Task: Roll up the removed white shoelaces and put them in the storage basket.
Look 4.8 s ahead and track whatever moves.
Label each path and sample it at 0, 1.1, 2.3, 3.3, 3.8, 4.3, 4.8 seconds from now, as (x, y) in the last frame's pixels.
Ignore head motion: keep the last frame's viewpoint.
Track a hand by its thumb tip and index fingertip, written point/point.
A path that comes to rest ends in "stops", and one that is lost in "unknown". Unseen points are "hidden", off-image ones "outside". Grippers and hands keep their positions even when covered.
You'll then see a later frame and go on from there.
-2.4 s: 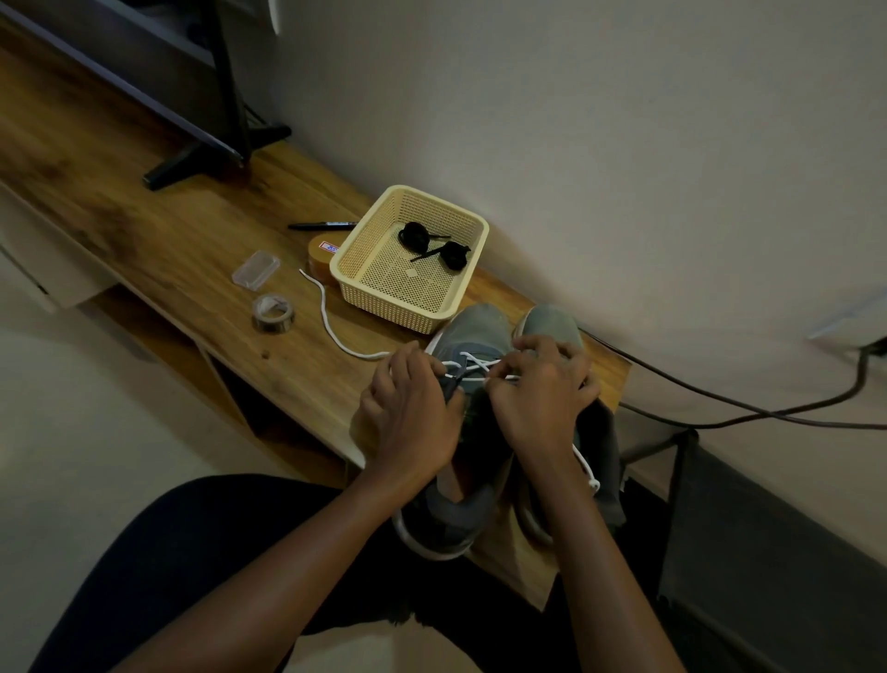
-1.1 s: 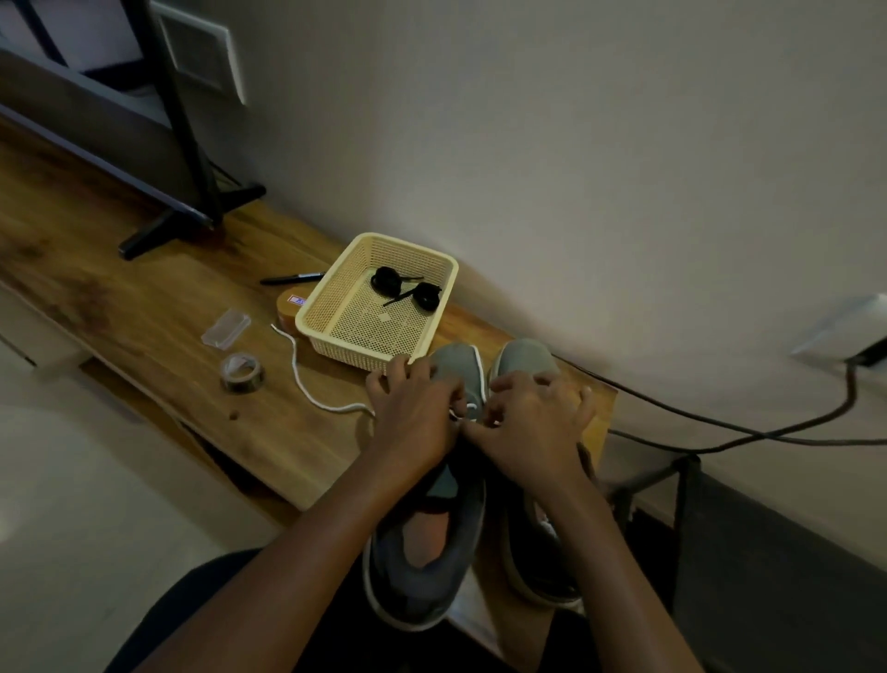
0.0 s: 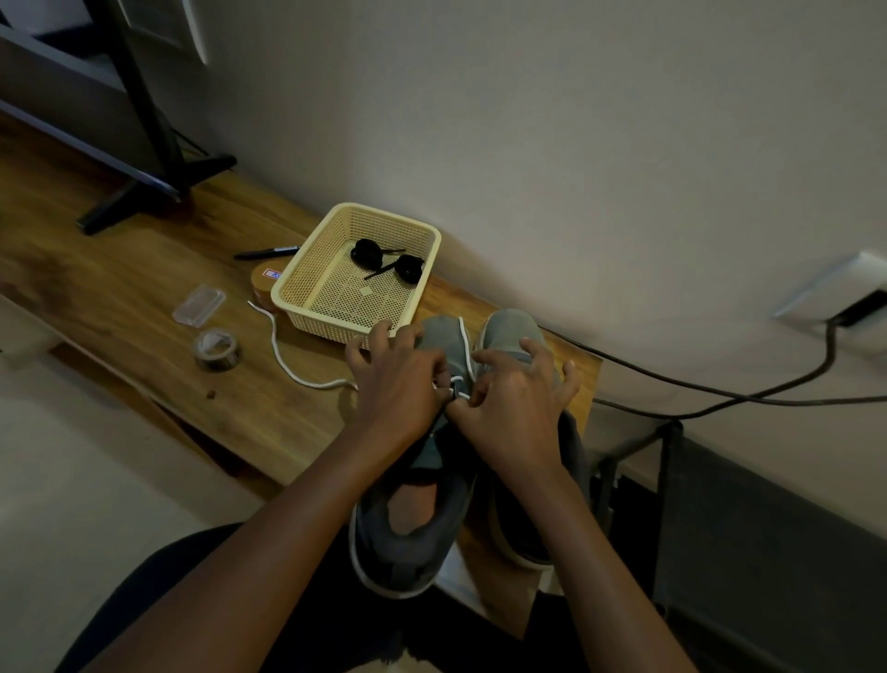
white shoelace: (459, 383) (456, 388) (447, 371) (445, 371) (435, 336) stops
left hand: (450, 378)/(448, 373) (452, 394)/(450, 377) (440, 345)/(431, 346) (435, 355)/(435, 330) (454, 375)/(448, 369) (455, 393)/(452, 372) (454, 383)/(449, 385)
right hand: (458, 389)/(466, 389) (459, 388)/(472, 375) (470, 391)/(476, 384) (472, 392)/(477, 381) (469, 392)/(473, 398) (469, 393)/(475, 406) (470, 389)/(485, 413)

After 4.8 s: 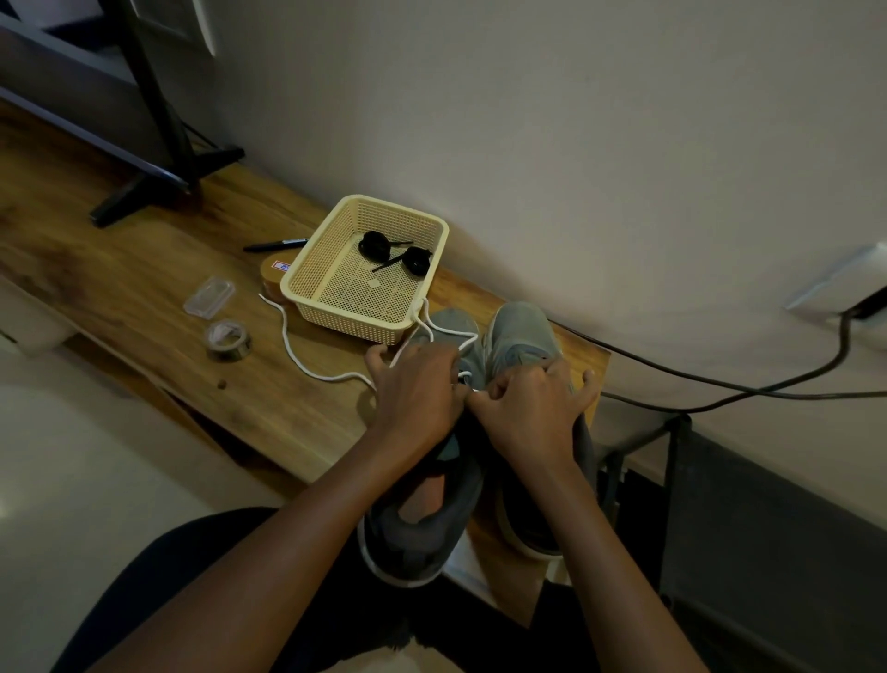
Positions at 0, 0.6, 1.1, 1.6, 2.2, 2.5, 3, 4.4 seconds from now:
white shoelace: (438, 330) (439, 332) (440, 334) (440, 333) (439, 333) (438, 333) (416, 350) (418, 362)
left hand: (462, 375)/(457, 376) (457, 367)/(453, 376) (458, 364)/(449, 374) (463, 382)/(459, 376) (461, 377)/(460, 380) (460, 378)/(460, 378) (377, 310)/(380, 280) (429, 374)/(409, 394)
right hand: (478, 380)/(493, 405) (483, 384)/(491, 415) (469, 385)/(473, 413) (475, 389)/(489, 416) (486, 385)/(493, 416) (478, 390)/(488, 423) (469, 372)/(477, 390) (476, 348)/(476, 348)

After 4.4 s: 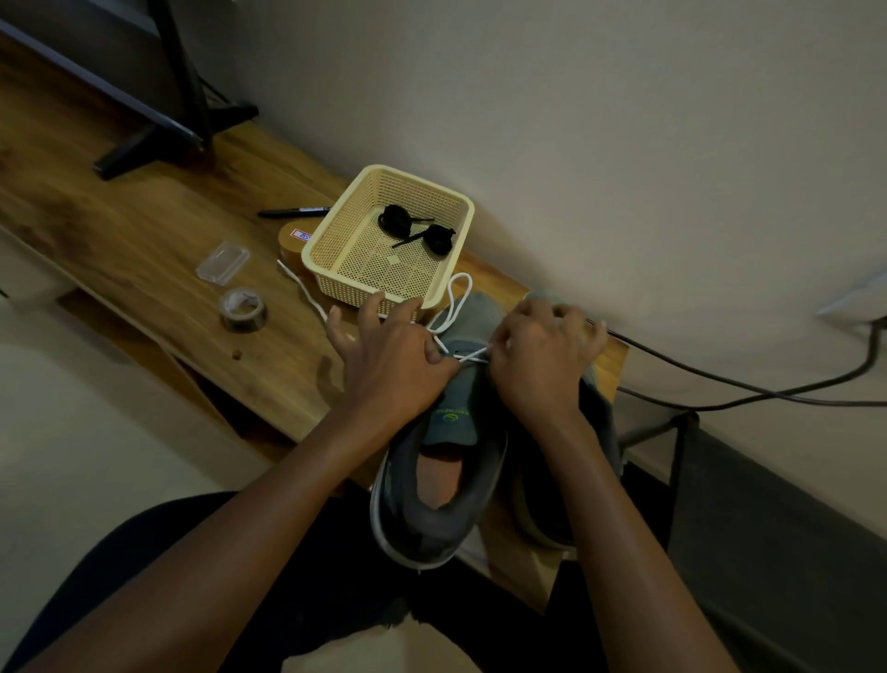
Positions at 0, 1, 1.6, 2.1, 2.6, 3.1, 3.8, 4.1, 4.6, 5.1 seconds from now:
white shoelace: (445, 344) (445, 346) (445, 347) (468, 359) (457, 354) (448, 353) (462, 360) (466, 360) (450, 356) (473, 360)
left hand: (456, 357)/(438, 377) (448, 352)/(433, 373) (449, 351)/(432, 371) (457, 367)/(446, 343) (459, 363)/(444, 329) (462, 364)/(447, 329) (460, 343)/(455, 360) (457, 372)/(438, 350) (438, 352)/(439, 363) (458, 365)/(451, 356)
right hand: (505, 334)/(502, 333) (469, 355)/(462, 342) (477, 352)/(467, 339) (508, 340)/(498, 328) (489, 347)/(490, 340) (470, 358)/(467, 354) (478, 354)/(474, 346) (504, 344)/(495, 339) (476, 351)/(471, 349) (519, 343)/(512, 341)

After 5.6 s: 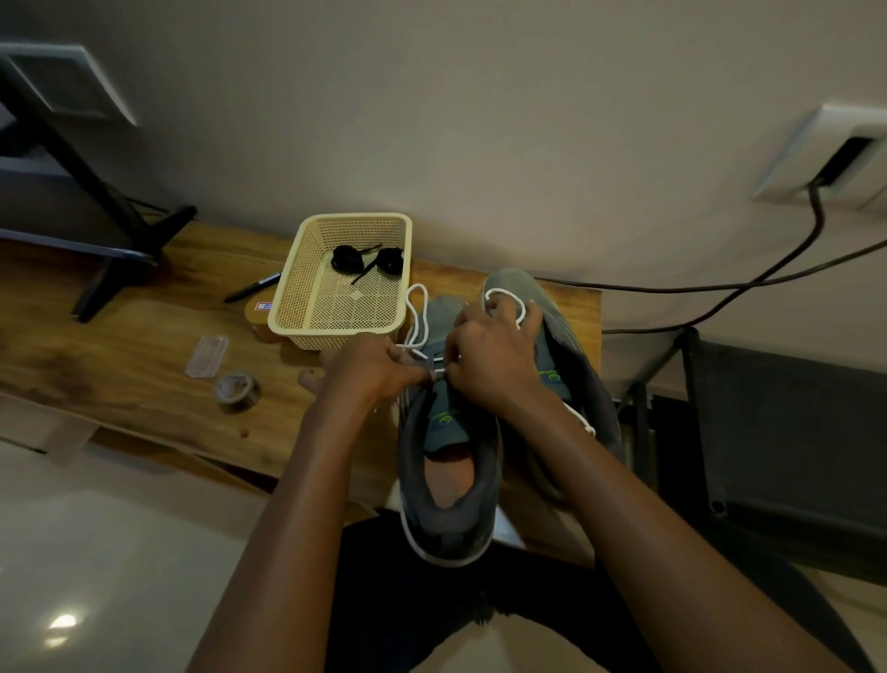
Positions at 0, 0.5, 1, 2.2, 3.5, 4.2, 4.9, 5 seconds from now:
white shoelace: (435, 364) (439, 363) (484, 342) (462, 339) (469, 338) (459, 333) (473, 353) (473, 350)
left hand: (442, 372)/(417, 380) (425, 366)/(422, 369) (432, 353)/(429, 343) (423, 334)/(416, 324) (456, 353)/(453, 345) (457, 352)/(453, 343) (462, 357)/(461, 345) (457, 355)/(453, 349)
right hand: (447, 352)/(449, 347) (454, 346)/(457, 342) (513, 283)/(528, 267) (486, 364)/(487, 342) (481, 352)/(480, 326) stops

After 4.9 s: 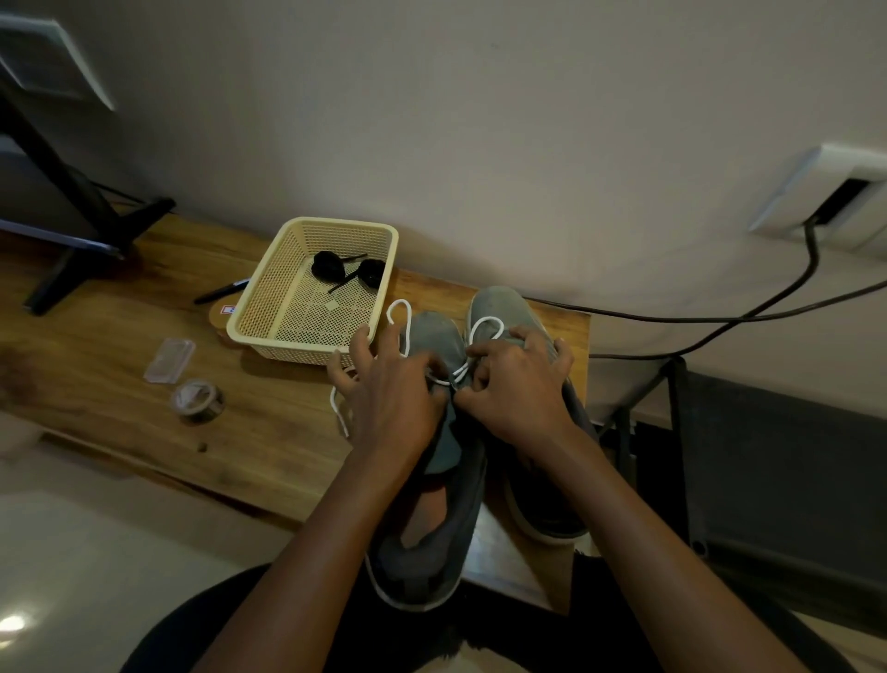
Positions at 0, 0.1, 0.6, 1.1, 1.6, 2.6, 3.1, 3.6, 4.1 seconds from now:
white shoelace: (455, 375) (455, 372) (452, 376) (451, 381) (439, 367) (437, 372) (431, 367) (440, 381) (438, 387)
left hand: (443, 379)/(443, 366) (438, 377)/(434, 370) (424, 356)/(419, 353) (444, 381)/(442, 366) (407, 342)/(408, 339) (438, 375)/(433, 363) (409, 349)/(401, 338) (427, 365)/(420, 355) (436, 384)/(437, 367)
right hand: (459, 378)/(462, 353) (459, 377)/(462, 352) (463, 380)/(464, 357) (456, 378)/(462, 365) (465, 381)/(467, 359) (456, 377)/(460, 363) (462, 386)/(470, 388) (459, 382)/(464, 328) (459, 385)/(469, 391)

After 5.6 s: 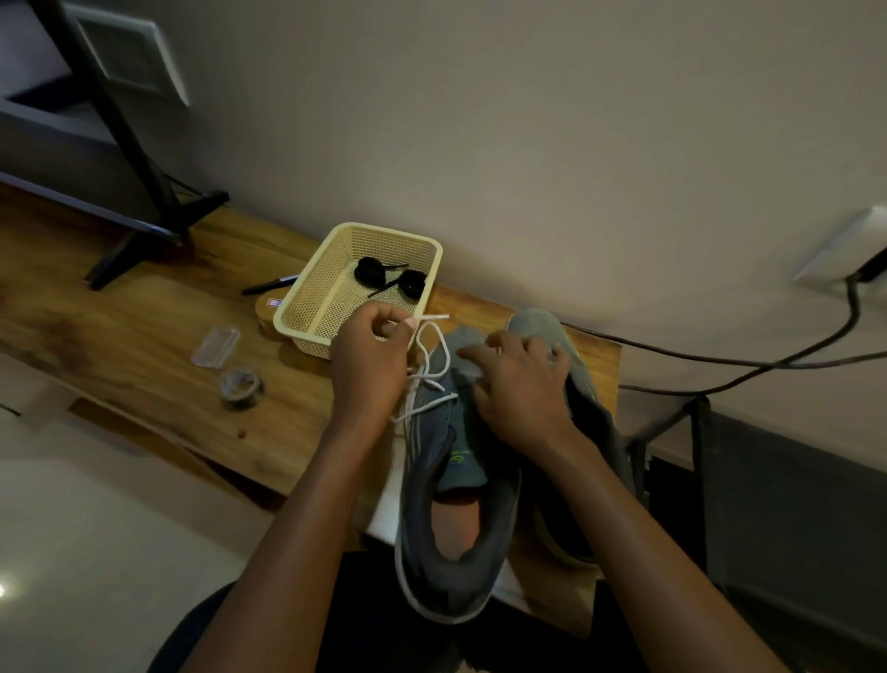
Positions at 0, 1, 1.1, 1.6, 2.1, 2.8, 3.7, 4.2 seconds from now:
white shoelace: (427, 368) (469, 361) (476, 366) (444, 369) (458, 369) (524, 371) (498, 371) (486, 372)
left hand: (407, 314)/(410, 315) (374, 266)/(377, 263) (398, 296)/(402, 295) (448, 386)/(446, 365) (451, 379)/(429, 411) (431, 307)/(444, 327) (451, 402)/(437, 365) (451, 402)/(440, 392)
right hand: (471, 368)/(458, 339) (573, 299)/(583, 266) (553, 324)/(555, 302) (457, 368)/(443, 355) (474, 357)/(467, 350) (592, 316)/(597, 313) (528, 355)/(520, 350) (515, 352)/(516, 345)

